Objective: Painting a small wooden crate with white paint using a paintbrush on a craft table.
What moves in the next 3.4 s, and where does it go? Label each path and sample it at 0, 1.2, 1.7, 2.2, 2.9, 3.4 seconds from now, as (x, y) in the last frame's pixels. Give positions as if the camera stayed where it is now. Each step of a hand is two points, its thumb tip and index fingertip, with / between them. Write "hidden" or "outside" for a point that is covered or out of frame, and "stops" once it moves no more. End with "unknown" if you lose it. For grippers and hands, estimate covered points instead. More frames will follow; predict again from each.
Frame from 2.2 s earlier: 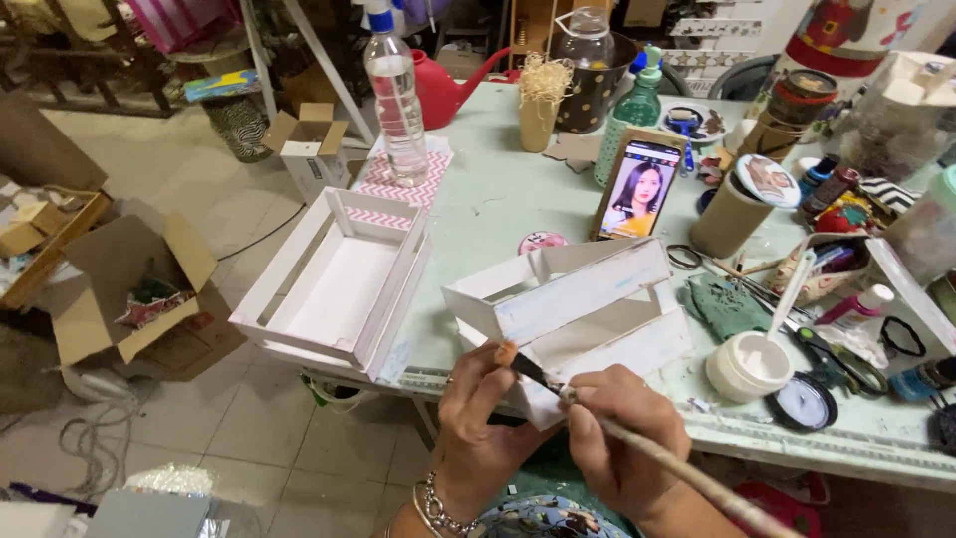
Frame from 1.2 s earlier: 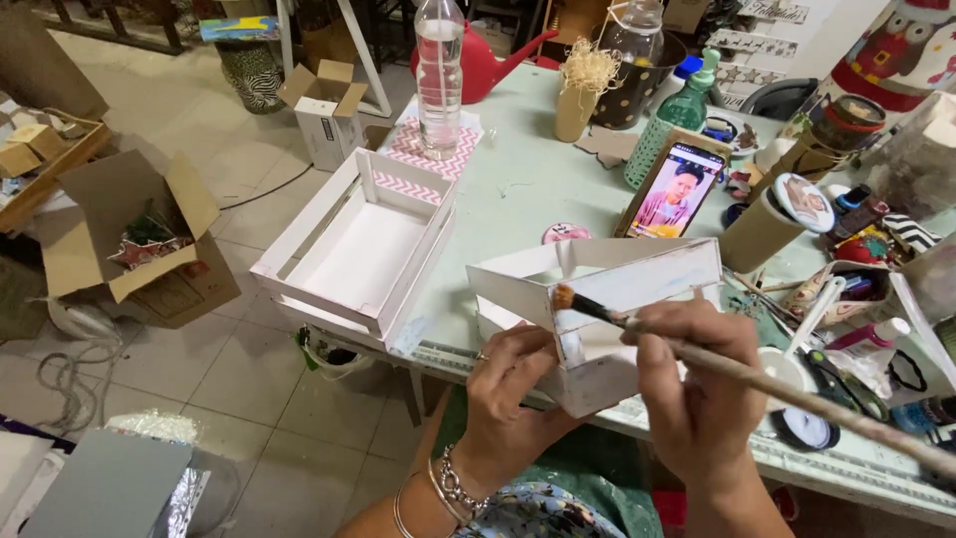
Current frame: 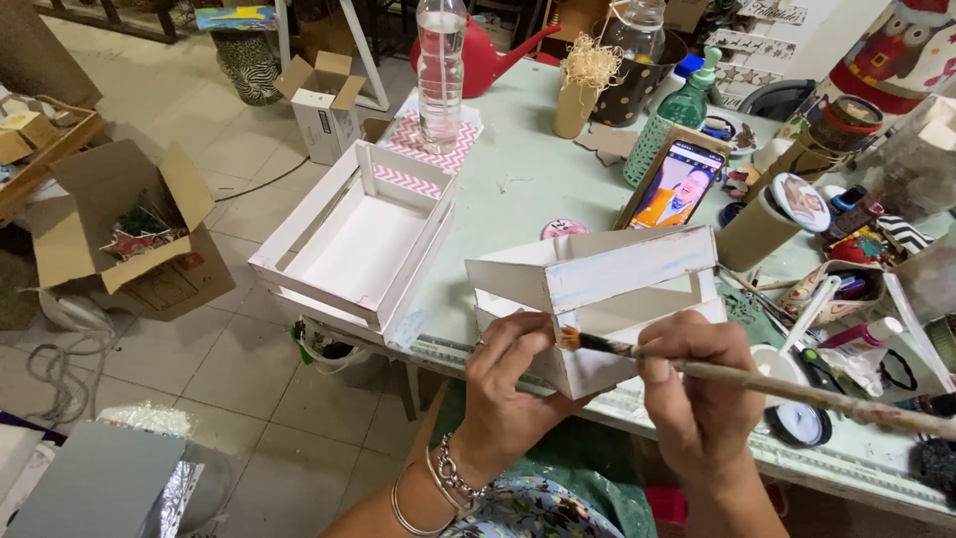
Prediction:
white wooden crate with blue streaks: (593, 302) (603, 303) (605, 343) (601, 360) (587, 377) (574, 377)
long wooden paintbrush: (754, 383) (765, 406) (715, 530) outside outside outside
left hand: (600, 378)/(563, 329) (605, 377)/(567, 337) (590, 448)/(573, 421) (595, 462)/(595, 457) (592, 491)/(594, 487) (589, 508)/(592, 493)
right hand: (658, 357)/(666, 351) (663, 362)/(673, 357) (698, 507)/(691, 535) (704, 532)/outside outside (767, 511)/(762, 529)

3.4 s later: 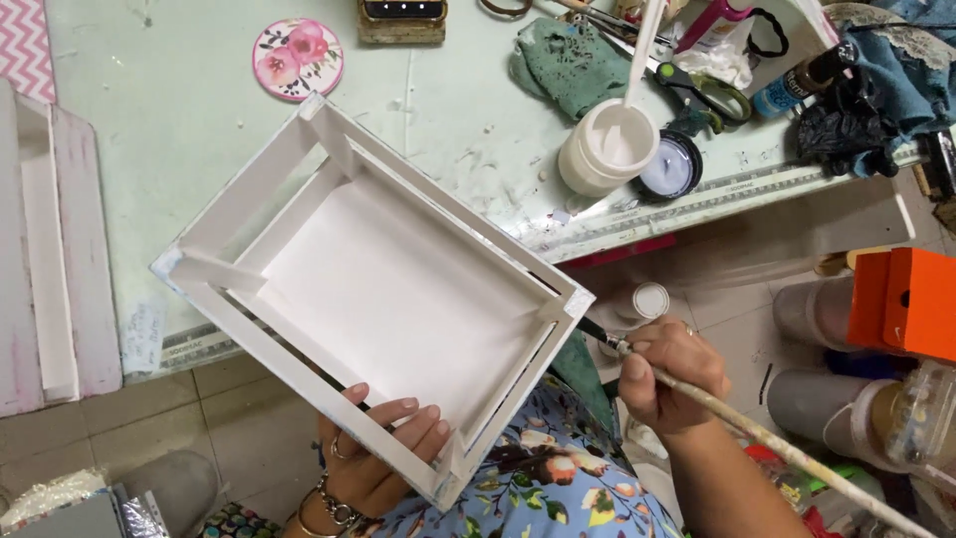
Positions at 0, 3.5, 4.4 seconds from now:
white wooden crate with blue streaks: (373, 296) (309, 318) (282, 317)
long wooden paintbrush: (747, 427) (810, 211) (879, 283)
left hand: (451, 444)/(447, 429) (234, 460)/(230, 448) (301, 456)/(165, 428)
right hand: (633, 359)/(635, 365) (788, 193)/(783, 205) (689, 268)/(678, 257)

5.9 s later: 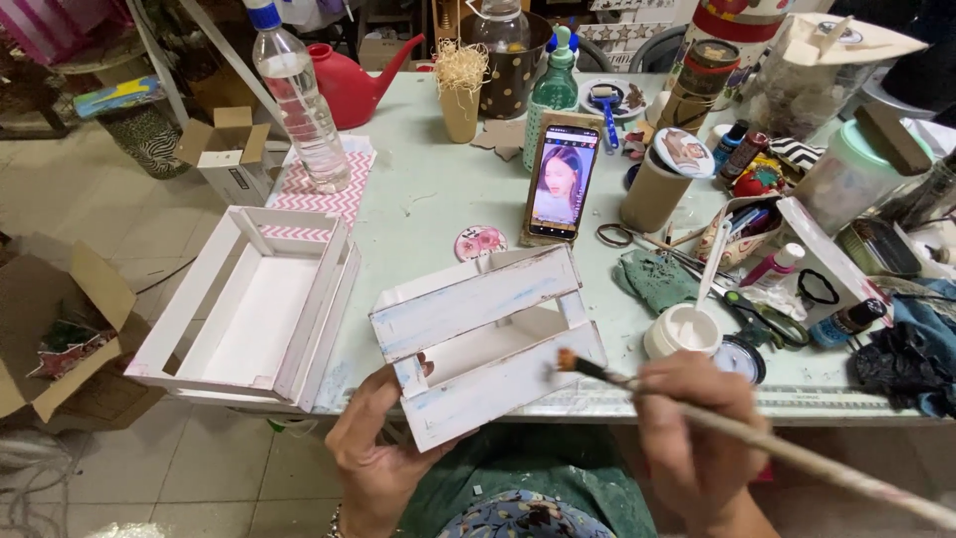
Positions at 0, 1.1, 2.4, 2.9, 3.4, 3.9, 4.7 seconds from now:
white wooden crate with blue streaks: (481, 344) (491, 369) (491, 336) (488, 335) (444, 313) (465, 288) (435, 296)
long wooden paintbrush: (754, 438) (651, 447) (802, 406) (743, 296) (740, 293) (763, 324) (741, 339)
white plastic stirring spoon: (711, 269) (711, 269) (711, 269) (722, 259) (734, 278) (745, 297) (735, 299)
left hand: (460, 426)/(394, 378) (478, 444)/(441, 419) (488, 421)/(431, 382) (486, 418)/(416, 397) (451, 408)/(375, 377) (465, 387)/(399, 331) (381, 387)/(388, 355)
right hand: (656, 394)/(664, 380) (616, 412)/(629, 400) (717, 356)/(720, 351) (708, 272)/(752, 265) (713, 284)/(756, 274) (737, 299)/(758, 290) (733, 305)/(756, 298)

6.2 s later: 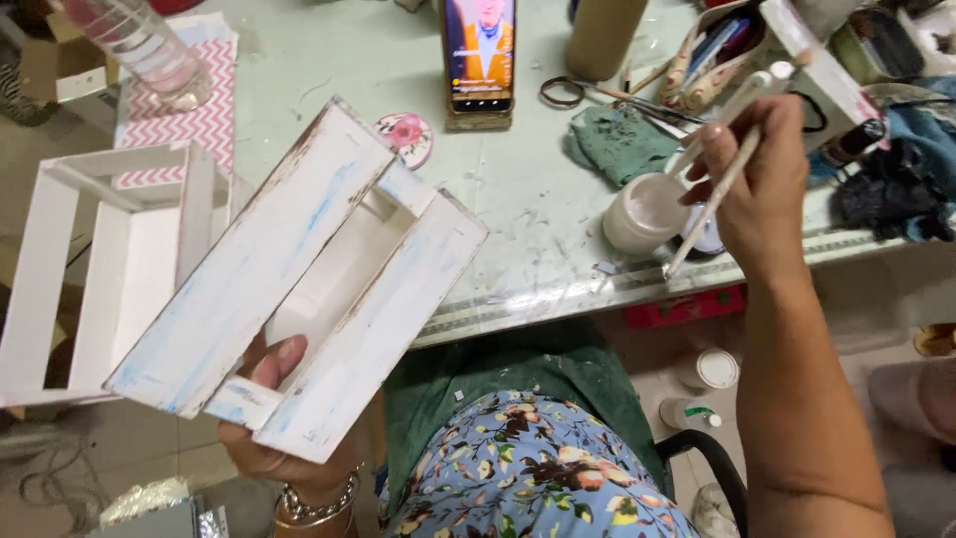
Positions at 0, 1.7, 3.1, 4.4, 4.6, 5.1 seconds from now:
white wooden crate with blue streaks: (306, 284) (355, 281) (349, 272) (345, 264) (348, 269) (367, 253)
long wooden paintbrush: (735, 169) (828, 178) (654, 261) (604, 432) (633, 361) (693, 357)
white plastic stirring spoon: (717, 127) (694, 135) stops
left hand: (334, 385)/(265, 381) (363, 353)/(331, 342) (390, 363)/(243, 402) (393, 373)/(296, 342) (391, 367)/(266, 366) (405, 356)/(321, 340)
right hand: (712, 122)/(736, 130) (722, 171)/(724, 179) (548, 257)/(548, 259) (486, 443)/(471, 416) (497, 371)/(489, 364) (535, 350)/(529, 340)

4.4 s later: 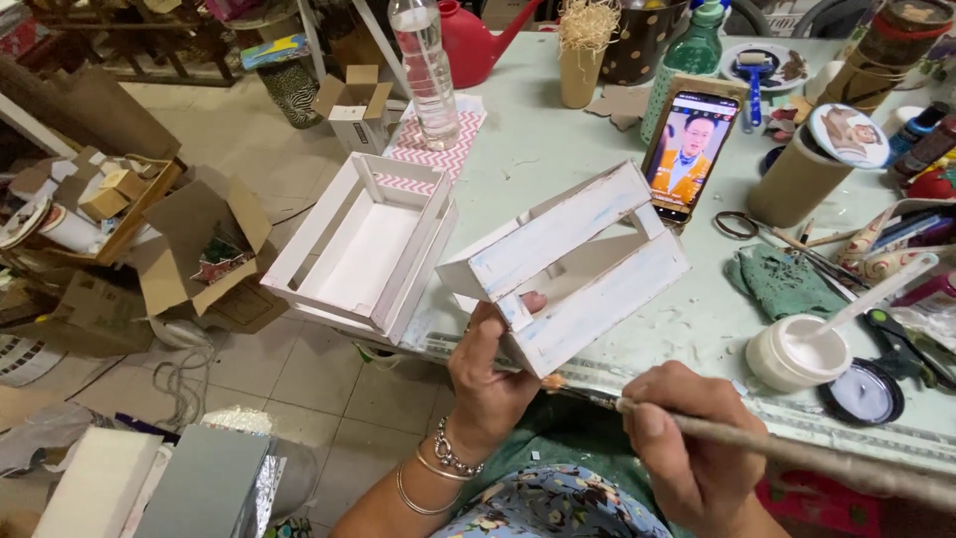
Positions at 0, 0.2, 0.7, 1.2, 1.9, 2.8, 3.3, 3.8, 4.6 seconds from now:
white wooden crate with blue streaks: (568, 266) (573, 268) (579, 267) (576, 275) (573, 279) (563, 281) (578, 277) (585, 280) (566, 281)
long wooden paintbrush: (747, 439) (785, 401) (839, 423) (892, 405) outside (954, 340) (829, 416) (834, 400) (669, 460)
left hand: (561, 357)/(517, 302) (560, 353)/(507, 303) (570, 352)/(528, 310) (565, 358)/(530, 306) (574, 356)/(531, 313) (566, 363)/(521, 313) (569, 360)/(535, 322) (569, 364)/(510, 323) (564, 371)/(530, 318)
right hand: (643, 414)/(634, 394) (666, 369)/(656, 367) (699, 369)/(691, 364) (727, 356)/(716, 350) (793, 292)/(780, 307) (827, 288)/(805, 283) (746, 337)/(742, 333) (750, 328)/(746, 331) (614, 425)/(602, 414)

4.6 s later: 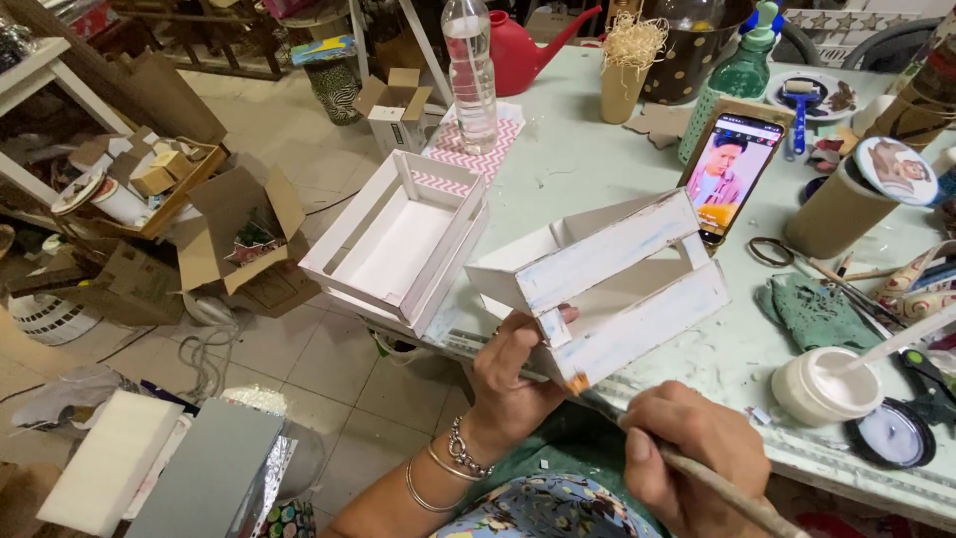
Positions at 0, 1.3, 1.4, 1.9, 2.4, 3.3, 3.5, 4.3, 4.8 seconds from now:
white wooden crate with blue streaks: (600, 287) (602, 292) (603, 292) (608, 298) (617, 302) (615, 310) stops
long wooden paintbrush: (695, 471) (771, 363) (764, 380) (774, 401) (827, 413) outside outside (863, 394) (936, 328)
left hand: (592, 375)/(562, 320) (598, 375)/(561, 347) (599, 373)/(575, 318) (599, 373)/(572, 332) (601, 375)/(581, 325) (593, 377)/(577, 333) stops
right hand: (640, 430)/(628, 419) (665, 340)/(659, 341) (658, 344)/(651, 347) (663, 357)/(659, 358) (671, 356)/(661, 348) (869, 259)/(856, 279) (867, 270)/(855, 288) (771, 351)/(748, 359) (836, 270)/(825, 280)

